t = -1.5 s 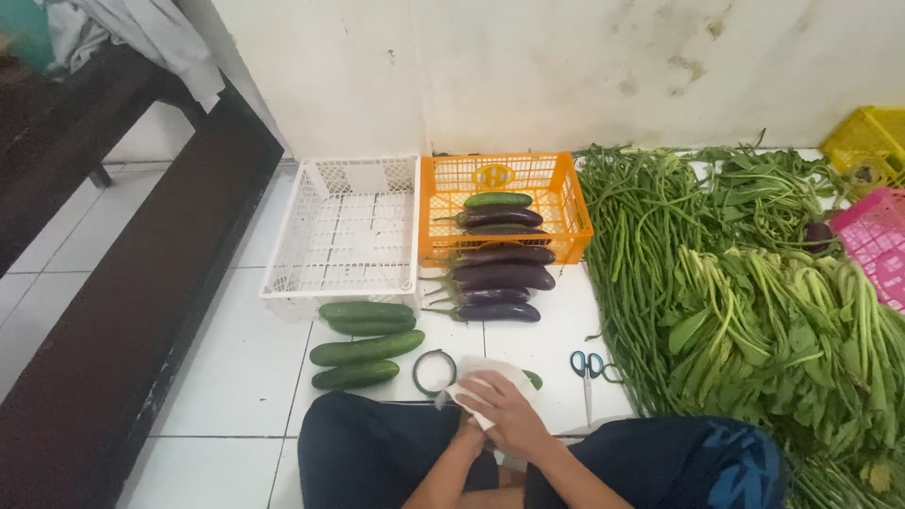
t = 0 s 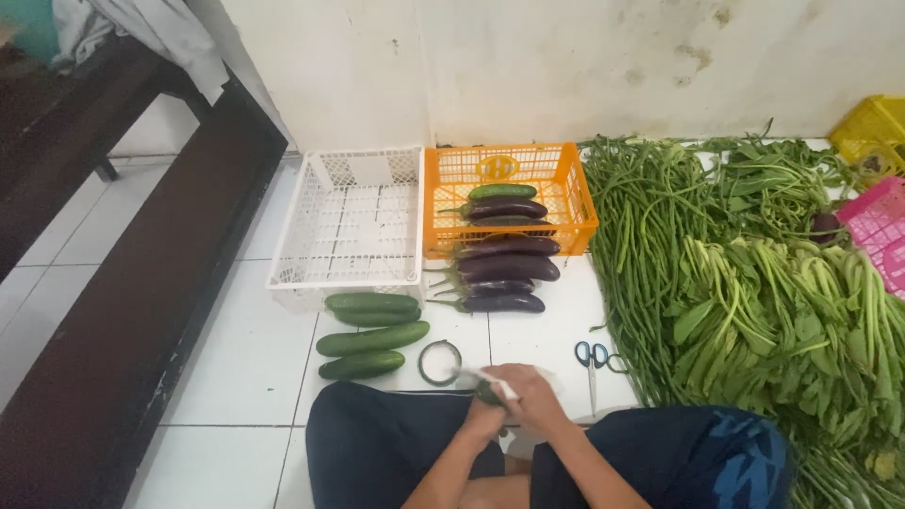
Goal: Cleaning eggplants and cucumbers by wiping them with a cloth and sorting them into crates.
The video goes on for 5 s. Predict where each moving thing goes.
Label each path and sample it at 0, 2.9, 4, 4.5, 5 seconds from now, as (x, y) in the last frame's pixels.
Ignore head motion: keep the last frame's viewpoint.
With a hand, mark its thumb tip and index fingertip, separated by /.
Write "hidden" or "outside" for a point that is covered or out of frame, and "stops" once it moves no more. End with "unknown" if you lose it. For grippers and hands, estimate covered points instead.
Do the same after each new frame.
dark green cucumber: (489, 392) (509, 385) (503, 379) stops
white wiping cloth: (502, 382) (503, 391) (495, 389) (489, 396) (510, 381)
right hand: (494, 388)/(486, 372) (524, 358)/(528, 384) (520, 351)/(525, 382) (519, 356)/(522, 384) (528, 355)/(534, 362)

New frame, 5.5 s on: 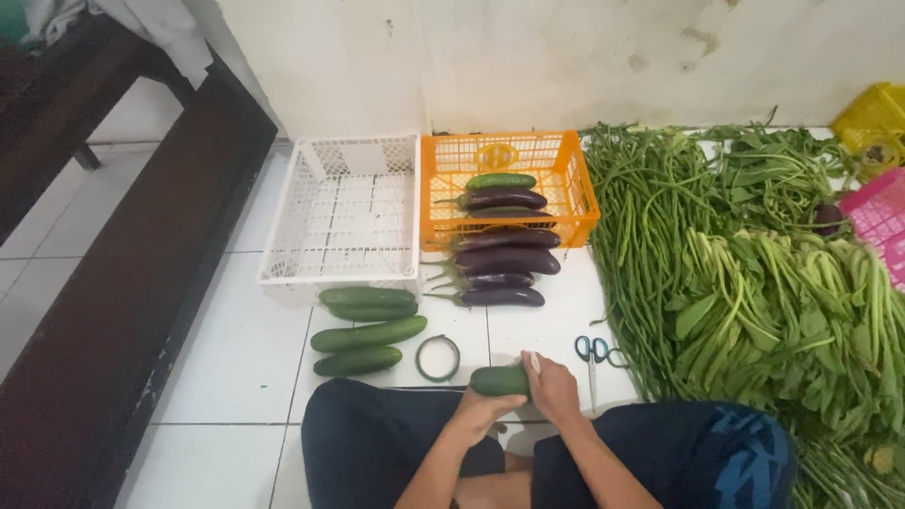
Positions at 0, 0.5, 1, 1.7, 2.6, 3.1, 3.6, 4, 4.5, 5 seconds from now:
dark green cucumber: (501, 380) (488, 375) (487, 370) (486, 383) (482, 367) (483, 370) (468, 371) (470, 374) (473, 378) (478, 371)
white wiping cloth: (532, 366) (504, 354) (514, 361) (516, 369) (517, 359) (512, 363) (492, 371) (496, 381) (505, 376) (511, 359)
left hand: (517, 403)/(516, 384) (501, 395)/(459, 353) (497, 389)/(492, 373) (496, 391)/(491, 371) (490, 387)/(486, 373) (492, 391)/(488, 374) (483, 379)/(488, 371) (488, 387)/(493, 378) stops
right hand: (525, 358)/(531, 370) (511, 362)/(508, 353) (519, 356)/(516, 350) (484, 398)/(471, 373) (521, 354)/(514, 343) (509, 362)/(501, 349) (481, 382)/(475, 355) (471, 401)/(462, 370) (478, 389)/(473, 359) (511, 361)/(506, 345)

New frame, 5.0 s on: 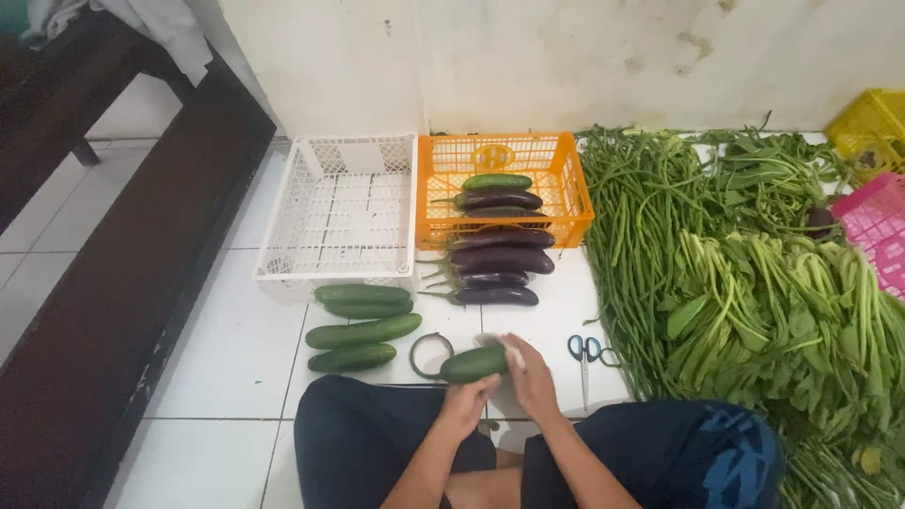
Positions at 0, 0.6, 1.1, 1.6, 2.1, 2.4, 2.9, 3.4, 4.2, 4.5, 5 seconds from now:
dark green cucumber: (475, 365) (477, 366) (479, 366) (480, 368) (471, 366) (472, 365) (474, 349) (507, 370) (488, 324) (487, 273) (502, 174)
white wiping cloth: (508, 353) (508, 359) (508, 349) (503, 359) (491, 362) (495, 367) (506, 368) (510, 363) (500, 389) (474, 404) (463, 389)
left hand: (491, 381)/(490, 368) (492, 385)/(490, 371) (497, 381)/(498, 367) (494, 386)/(492, 369) (492, 381)/(494, 373) (493, 381)/(493, 364) (466, 355)/(476, 345) (500, 375)/(481, 349) (498, 350)/(483, 330) (488, 302)/(469, 272) (492, 195)/(490, 167)
right hand: (508, 354)/(503, 339) (502, 361)/(497, 338) (514, 349)/(508, 338) (499, 355)/(493, 344) (485, 365)/(480, 345) (486, 373)/(481, 348) (505, 356)/(491, 344) (547, 342)/(523, 346) (512, 342)/(490, 354) (483, 356)/(473, 366) (468, 356)/(453, 378)

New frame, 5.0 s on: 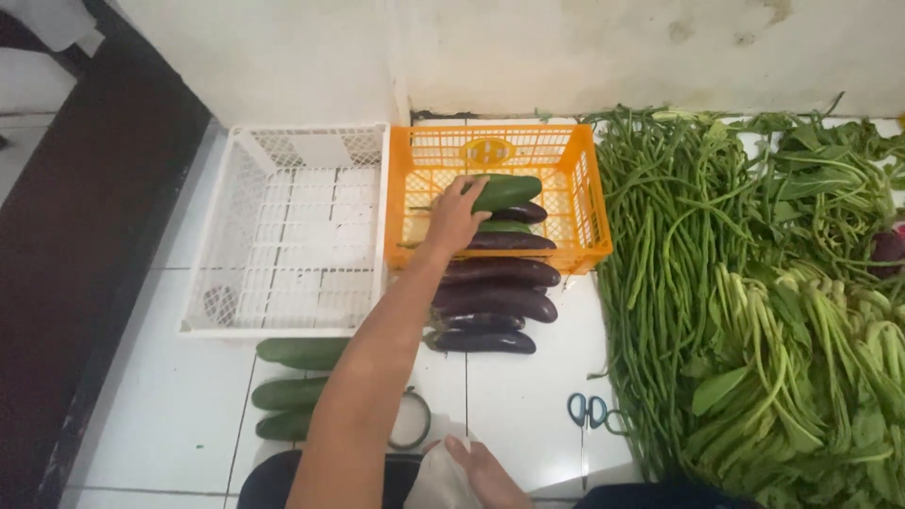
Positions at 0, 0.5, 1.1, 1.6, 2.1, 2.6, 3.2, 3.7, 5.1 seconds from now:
dark green cucumber: (501, 192) (498, 215) (492, 204) (486, 214) (491, 216) (492, 226) stops
white wiping cloth: (444, 479) (454, 467) (460, 465) (436, 467) (438, 470) (445, 458) (552, 428) (492, 478) (520, 418)
long purple eggplant: (498, 301) (498, 301) (498, 301) (498, 301) (498, 301) (499, 289) (505, 397) (469, 427) (479, 444)
left hand: (487, 214)/(486, 178) (479, 218)/(483, 209) (465, 231)/(468, 215) (478, 225)/(477, 199) (492, 220)/(491, 202) (469, 301)/(468, 273) (495, 443)/(500, 393) (459, 446)/(478, 418) (502, 479)/(502, 460)
right hand: (451, 439)/(433, 458) (466, 420)/(465, 439) (473, 412)/(465, 425) (450, 437)/(459, 445) (454, 423)/(455, 442) (475, 419)/(463, 437) (516, 477)/(504, 432) outside/(497, 471) (533, 425)/(528, 411)

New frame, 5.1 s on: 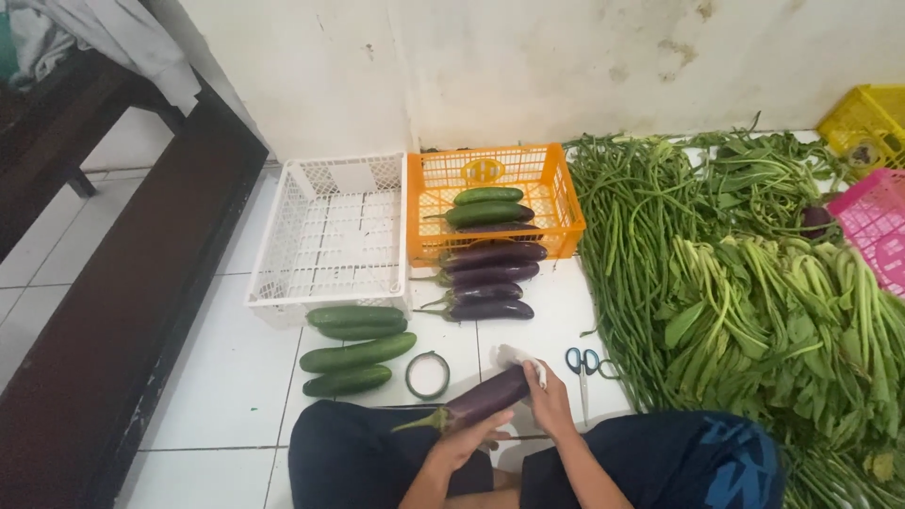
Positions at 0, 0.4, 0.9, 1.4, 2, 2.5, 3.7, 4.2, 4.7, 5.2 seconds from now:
white wiping cloth: (518, 366) (503, 386) (517, 377) (536, 382) (533, 374) (517, 374) (524, 375) (516, 371) (512, 358) (484, 389)
long purple eggplant: (485, 399) (484, 400) (480, 395) (480, 395) (487, 390) (476, 393) (476, 395) (476, 392) (475, 383) (486, 388)
left hand: (505, 417)/(506, 412) (504, 408)/(505, 404) (503, 410)/(504, 395) (493, 411)/(500, 405) (492, 415)/(499, 392) (492, 411)/(498, 393) (495, 413)/(502, 392) (493, 413)/(496, 394) (488, 406)/(494, 399) (494, 405)/(502, 395)
right hand: (527, 367)/(524, 364) (495, 399)/(492, 375) (523, 382)/(523, 359) (539, 371)/(535, 360) (542, 354)/(533, 359) (511, 379)/(506, 352) (520, 379)/(519, 356) (517, 378)/(510, 355) (497, 367)/(493, 345) (459, 416)/(444, 384)

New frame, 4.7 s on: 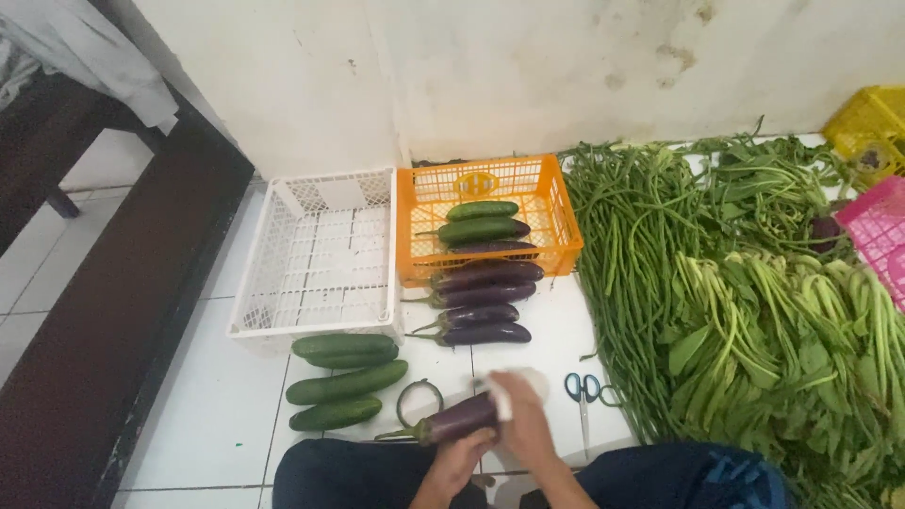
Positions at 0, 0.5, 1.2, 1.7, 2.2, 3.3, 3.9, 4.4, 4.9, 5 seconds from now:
white wiping cloth: (511, 392) (481, 427) (457, 430) (485, 428) (514, 394) (524, 403) (509, 411) (535, 416) (485, 431) (508, 415)
long purple eggplant: (472, 416) (485, 424) (479, 417) (485, 423) (480, 423) (490, 425) (477, 424) (485, 416) (490, 419) (474, 419)
left hand: (486, 437)/(493, 429) (493, 438)/(501, 426) (498, 440)/(510, 432) (492, 448)/(495, 439) (505, 446)/(507, 437) (506, 449)/(505, 444) (494, 440)/(501, 433) (491, 441)/(497, 435) (488, 435)/(495, 423) (488, 436)/(494, 421)
right hand: (494, 401)/(490, 377) (454, 456)/(439, 422) (441, 485)/(422, 437) (466, 465)/(457, 421) (524, 420)/(514, 378) (540, 427)/(526, 388) (504, 431)/(484, 412) (548, 388)/(541, 399) (475, 463)/(455, 421) (485, 453)/(489, 393)

